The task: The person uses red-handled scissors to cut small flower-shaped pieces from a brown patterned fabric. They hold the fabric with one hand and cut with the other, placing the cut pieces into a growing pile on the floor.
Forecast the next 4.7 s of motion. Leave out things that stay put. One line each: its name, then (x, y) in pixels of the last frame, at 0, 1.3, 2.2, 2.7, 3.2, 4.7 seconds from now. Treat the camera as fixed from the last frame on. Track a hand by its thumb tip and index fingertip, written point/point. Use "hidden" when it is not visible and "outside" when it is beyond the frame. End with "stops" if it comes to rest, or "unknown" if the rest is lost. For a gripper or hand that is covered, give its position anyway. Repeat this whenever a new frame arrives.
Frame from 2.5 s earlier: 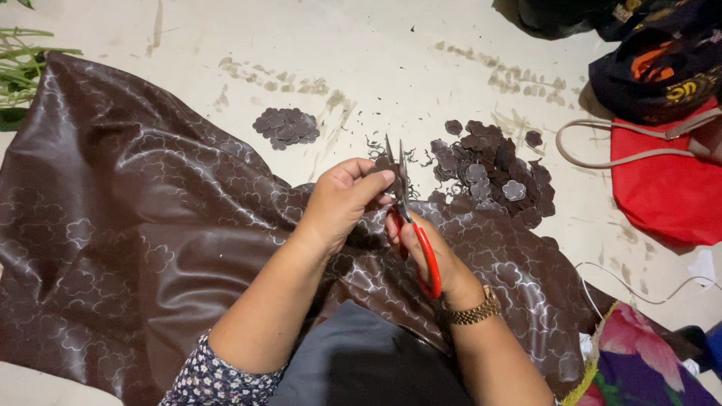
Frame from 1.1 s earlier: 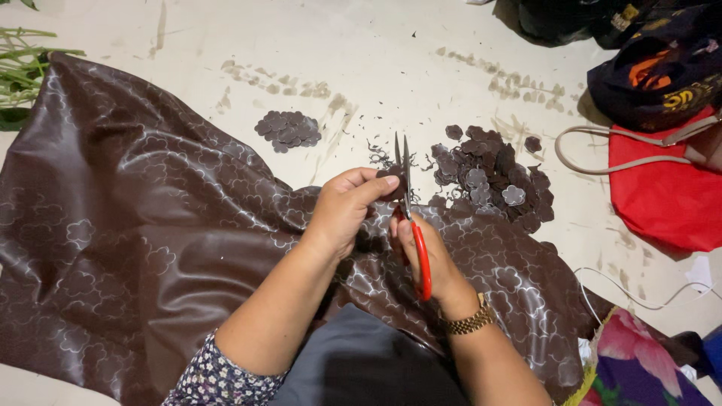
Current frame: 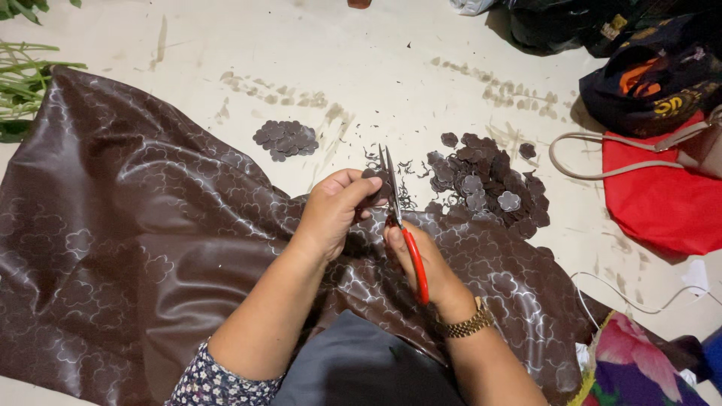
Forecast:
red-handled scissors: (399, 222) (419, 208) (449, 202) (556, 219) (530, 224) (510, 176)
brown flower-shaped fabric piece: (378, 186) (380, 182) (292, 134) hidden hidden hidden
left hand: (375, 180)/(374, 188) (373, 188)/(386, 171) (315, 134)/(282, 122) (368, 186)/(364, 167) (432, 205)/(432, 197) (391, 171)/(394, 167)
right hand: (395, 229)/(392, 248) (413, 209)/(405, 231) (451, 194)/(431, 219) (578, 210)/(534, 223) (537, 215)/(507, 230) (437, 191)/(458, 180)

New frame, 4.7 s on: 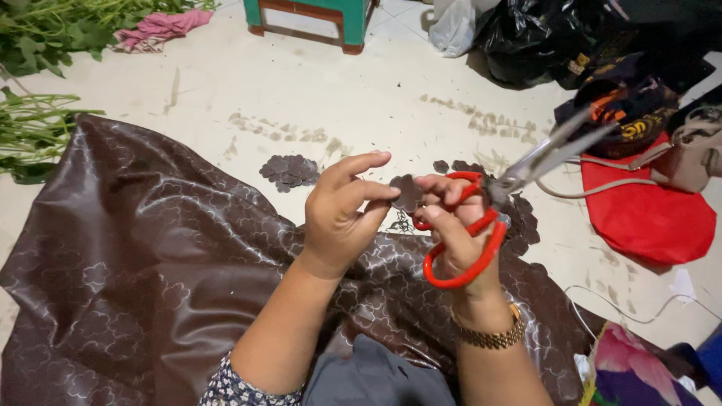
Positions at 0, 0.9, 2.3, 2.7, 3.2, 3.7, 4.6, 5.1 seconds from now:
red-handled scissors: (494, 194) (497, 209) (421, 232) (419, 235) stops
brown flower-shaped fabric piece: (406, 193) (423, 220) (394, 173) (409, 178) (411, 179) (411, 181) (407, 192) (403, 192)
left hand: (390, 194)/(392, 190) (416, 209)/(425, 204) (386, 183)/(380, 177) (402, 189)/(395, 185) (405, 191)/(399, 187) stops
right hand: (431, 210)/(449, 200) (442, 225)/(457, 223) (413, 247)/(398, 247) (414, 250)/(396, 249) (416, 246)/(400, 254) (418, 243)/(401, 256) (419, 253)/(398, 255) (416, 252)/(400, 258)

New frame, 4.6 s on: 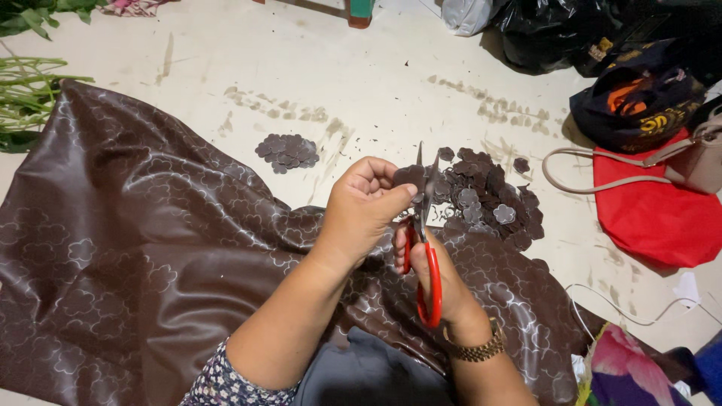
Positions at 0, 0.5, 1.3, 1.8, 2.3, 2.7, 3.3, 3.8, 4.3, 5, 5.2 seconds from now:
red-handled scissors: (420, 229) (417, 230) (420, 229) (424, 232) (422, 228) (415, 232) (410, 236) stops
brown flower-shaped fabric piece: (410, 182) (405, 181) (405, 187) (416, 193) (411, 189) (402, 191) (389, 195) stops
left hand: (410, 188)/(401, 177) (407, 184)/(399, 176) (408, 187)/(403, 183) (411, 195)/(403, 202) (409, 193)/(409, 196) (401, 192)/(402, 198) (393, 197)/(391, 194) (391, 199)/(379, 177) (390, 197)/(375, 172) (393, 197)/(377, 179) (396, 196)/(381, 179)
right hand: (418, 247)/(396, 247) (415, 246)/(398, 250) (419, 243)/(395, 245) (426, 250)/(394, 237) (421, 240)/(396, 244) (417, 251)/(390, 245) (406, 254)/(392, 254) (405, 264)/(385, 255) (409, 259)/(392, 258) (414, 256)/(392, 258) (415, 253)/(392, 256)

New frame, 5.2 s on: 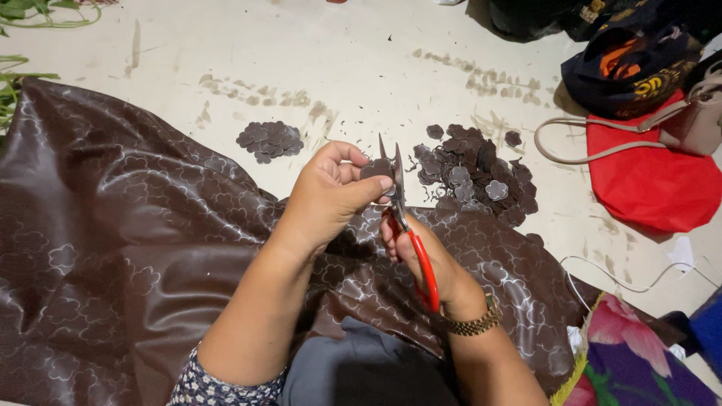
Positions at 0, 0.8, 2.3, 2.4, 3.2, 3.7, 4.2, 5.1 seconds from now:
red-handled scissors: (400, 220) (400, 222) (410, 213) (413, 212) (411, 208) (410, 206) (403, 211) (396, 214)
brown flower-shaped fabric piece: (378, 175) (375, 177) (400, 180) (404, 178) (400, 175) (395, 173) (384, 174) (373, 175)
left hand: (383, 180)/(367, 163) (380, 181)/(364, 162) (402, 178)/(396, 187) (403, 178)/(396, 189) (403, 174)/(397, 186) (398, 174)/(400, 178) (386, 169)/(390, 173) (381, 170)/(383, 174)
right hand: (405, 238)/(384, 242) (403, 242)/(377, 212) (413, 231)/(385, 226) (414, 229)/(383, 227) (406, 218)/(388, 229) (408, 218)/(391, 232) (398, 219)/(386, 236) (395, 221)/(383, 239)

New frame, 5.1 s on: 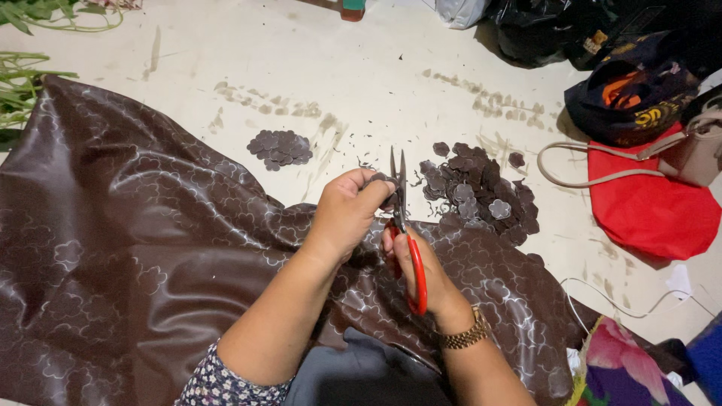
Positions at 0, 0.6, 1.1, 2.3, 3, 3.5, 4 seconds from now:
brown flower-shaped fabric piece: (381, 188) (372, 185) (367, 181) (373, 177) (376, 177) stops
left hand: (389, 184)/(391, 188) (380, 182)/(386, 184) (376, 180)/(382, 183) (382, 180)/(385, 183) (380, 183)/(379, 174) stops

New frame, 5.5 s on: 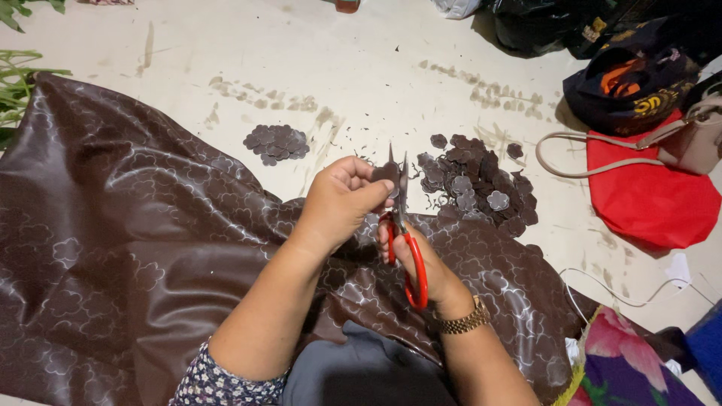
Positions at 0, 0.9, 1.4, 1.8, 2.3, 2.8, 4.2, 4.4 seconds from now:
left hand: (386, 185)/(380, 181) (391, 186)/(383, 186) (390, 183)/(389, 183) (389, 180)/(390, 179) (392, 187)/(390, 192) (395, 191)/(393, 191) (389, 184)/(388, 187) (387, 182)/(387, 185)
right hand: (397, 239)/(381, 242) (404, 233)/(384, 238) (402, 239)/(379, 239) (403, 233)/(385, 241) (404, 233)/(380, 232) (404, 236)/(381, 234) (402, 225)/(388, 241) (400, 226)/(387, 243)

